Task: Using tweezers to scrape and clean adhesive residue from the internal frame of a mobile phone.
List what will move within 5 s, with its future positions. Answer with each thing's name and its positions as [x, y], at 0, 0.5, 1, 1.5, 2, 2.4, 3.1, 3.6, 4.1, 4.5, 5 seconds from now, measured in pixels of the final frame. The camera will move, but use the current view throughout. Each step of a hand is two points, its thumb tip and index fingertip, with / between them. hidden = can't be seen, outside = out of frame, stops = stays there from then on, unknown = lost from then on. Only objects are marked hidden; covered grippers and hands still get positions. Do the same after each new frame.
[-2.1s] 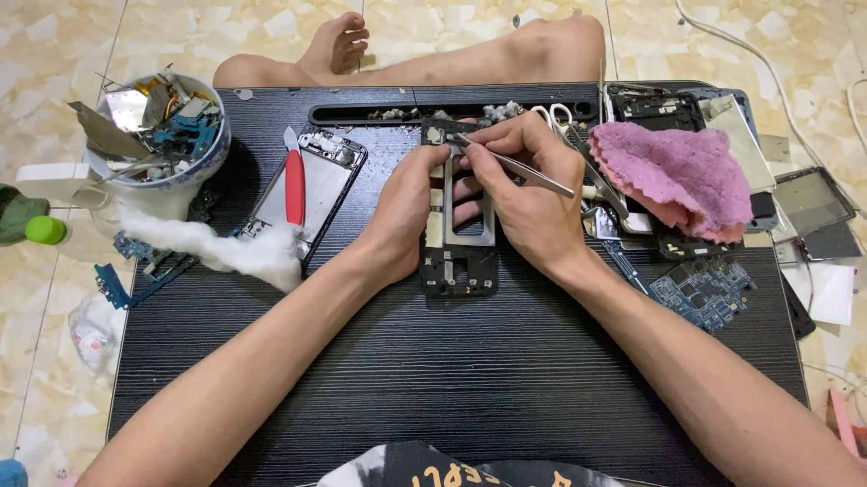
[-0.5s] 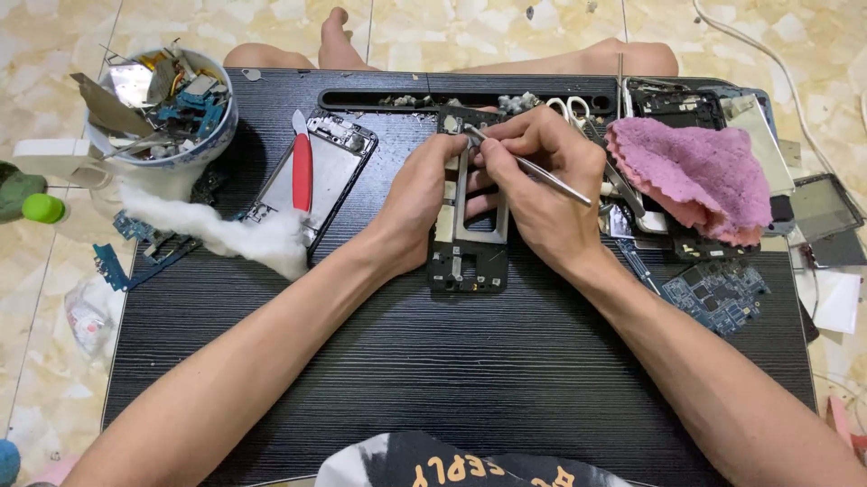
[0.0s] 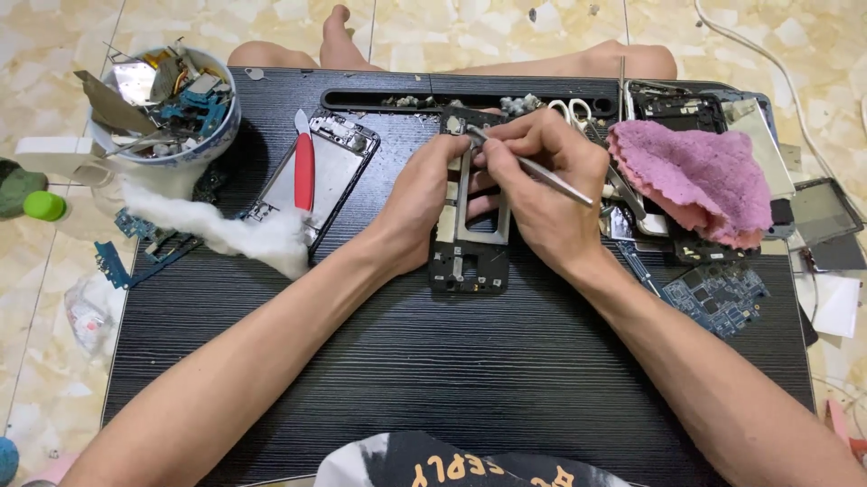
black phone midframe: [473, 202] [475, 204] [477, 204] [480, 204] [460, 204] stops
metal tweezers: [532, 166] [543, 169] [544, 169] [549, 166] [558, 158] [563, 155] [556, 166] stops
left hand: [464, 142]/[485, 143] [466, 145]/[484, 145] [466, 141]/[490, 137] [469, 143]/[494, 138] [464, 141]/[492, 116] [467, 140]/[490, 118] [468, 140]/[485, 116] [469, 144]/[496, 116] [467, 141]/[487, 112] stops
right hand: [482, 142]/[496, 153] [489, 139]/[503, 155] [493, 141]/[505, 158] [500, 138]/[513, 154] [499, 143]/[523, 149] [506, 137]/[525, 146] [502, 146]/[522, 154] [500, 144]/[520, 156] [503, 138]/[521, 147] [496, 142]/[516, 151] [498, 146]/[517, 154]

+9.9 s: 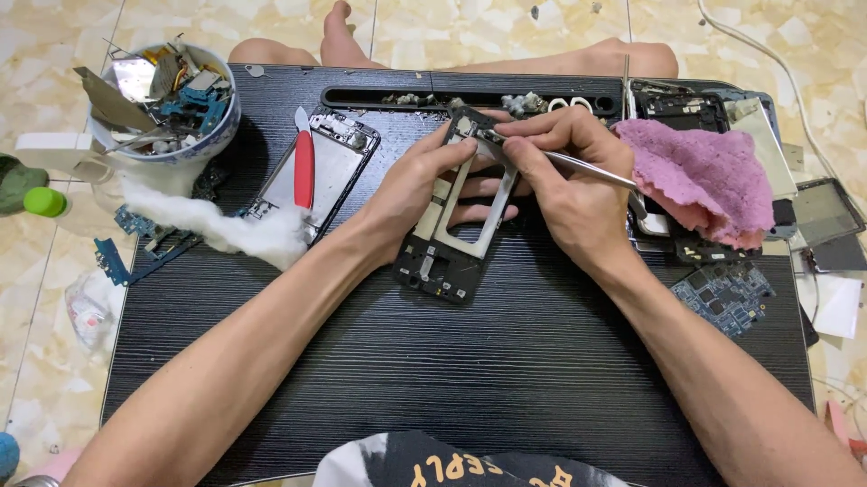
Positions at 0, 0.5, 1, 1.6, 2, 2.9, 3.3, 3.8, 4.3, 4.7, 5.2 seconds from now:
metal tweezers: [562, 160] [563, 160] [567, 161] [562, 160] [563, 160] [560, 159] [551, 166] [548, 171] [554, 171] stops
right hand: [506, 136]/[524, 146] [506, 143]/[524, 152] [510, 137]/[529, 150] [506, 130]/[524, 142] [508, 135]/[525, 147] [503, 134]/[518, 144] [490, 144]/[506, 153] [490, 148]/[508, 159] [497, 146]/[516, 154] [503, 141]/[520, 154] [508, 141]/[523, 155]

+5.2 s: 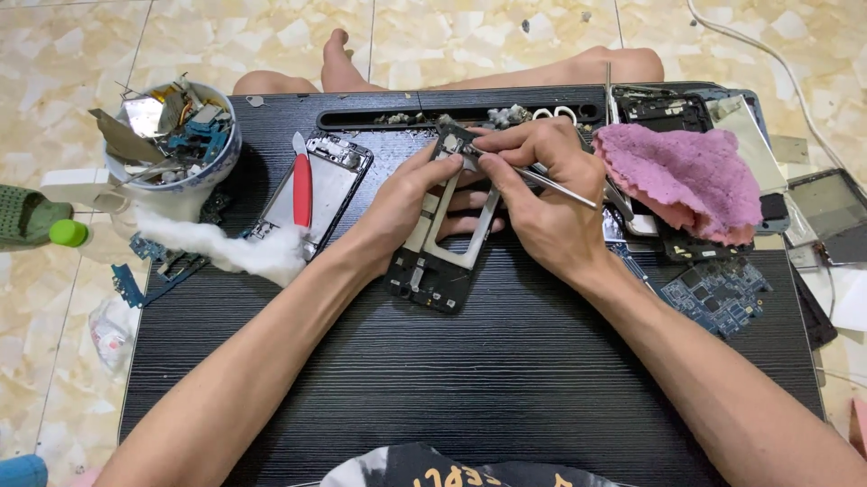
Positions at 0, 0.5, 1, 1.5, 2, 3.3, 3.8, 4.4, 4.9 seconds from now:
metal tweezers: [534, 176] [532, 184] [538, 179] [542, 179] [539, 176] [543, 180] [560, 162] [538, 165] [532, 178]
left hand: [457, 158]/[474, 132] [453, 157]/[470, 130] [462, 159]/[474, 137] [461, 161]/[470, 145] [452, 157]/[466, 138] [465, 161]/[480, 144] [464, 153]/[488, 135] [461, 184]/[482, 143] [462, 183]/[474, 169]
right hand: [485, 154]/[501, 167] [487, 154]/[502, 170] [482, 150]/[498, 171] [479, 151]/[497, 169] [482, 148]/[499, 164] [478, 157]/[496, 173] [502, 138]/[516, 156] [487, 159]/[509, 146] [484, 167]/[500, 174]

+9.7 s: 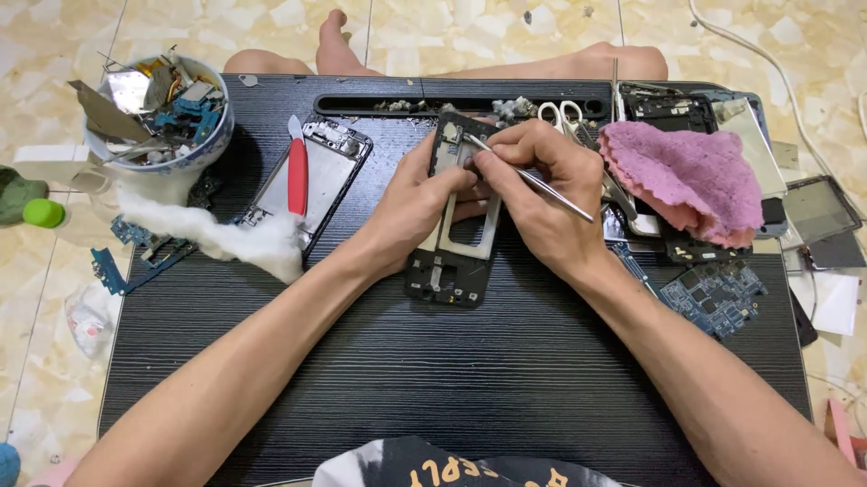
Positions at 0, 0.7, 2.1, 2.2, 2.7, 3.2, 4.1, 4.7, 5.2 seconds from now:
black phone midframe: [458, 210] [473, 203] [482, 211] [483, 211] [485, 211] [470, 215] [462, 225] stops
metal tweezers: [531, 179] [506, 188] [537, 173] [535, 173] [544, 171] [553, 170] [557, 171] stops
left hand: [467, 179]/[479, 154] [487, 186]/[471, 104] [484, 205]/[485, 142] [484, 209]/[487, 138] [488, 209]/[491, 140] [473, 208]/[488, 147] [464, 223]/[497, 147] [464, 227]/[495, 148] [464, 218]/[491, 151]
right hand: [480, 152]/[493, 166] [468, 162]/[484, 175] [487, 151]/[493, 163] [483, 155]/[496, 170] [490, 153]/[500, 166] [500, 156]/[519, 171] [502, 165]/[526, 177] [502, 166]/[530, 178] [499, 162]/[523, 174]

